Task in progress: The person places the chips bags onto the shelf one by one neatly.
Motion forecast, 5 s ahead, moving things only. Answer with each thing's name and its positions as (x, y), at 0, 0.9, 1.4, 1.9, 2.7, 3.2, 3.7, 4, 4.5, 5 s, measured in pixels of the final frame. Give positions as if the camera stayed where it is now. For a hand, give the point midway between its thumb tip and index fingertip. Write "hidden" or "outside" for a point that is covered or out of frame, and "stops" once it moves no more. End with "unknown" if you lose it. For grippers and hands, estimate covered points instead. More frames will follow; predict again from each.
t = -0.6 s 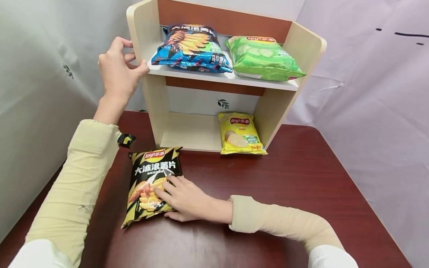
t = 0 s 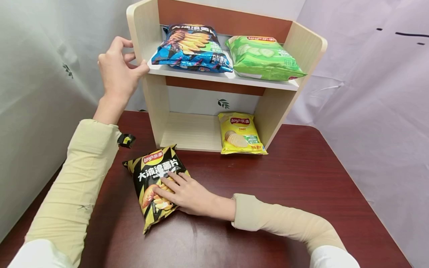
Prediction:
black and yellow chips bag: (158, 185) (163, 181) (175, 172) (189, 155) (191, 147) (191, 148) (190, 145) (190, 140) (192, 134) (191, 131)
right hand: (159, 197) (169, 187) (181, 177) (194, 161) (191, 158) (191, 163) (189, 160) (189, 155) (189, 147) (189, 145)

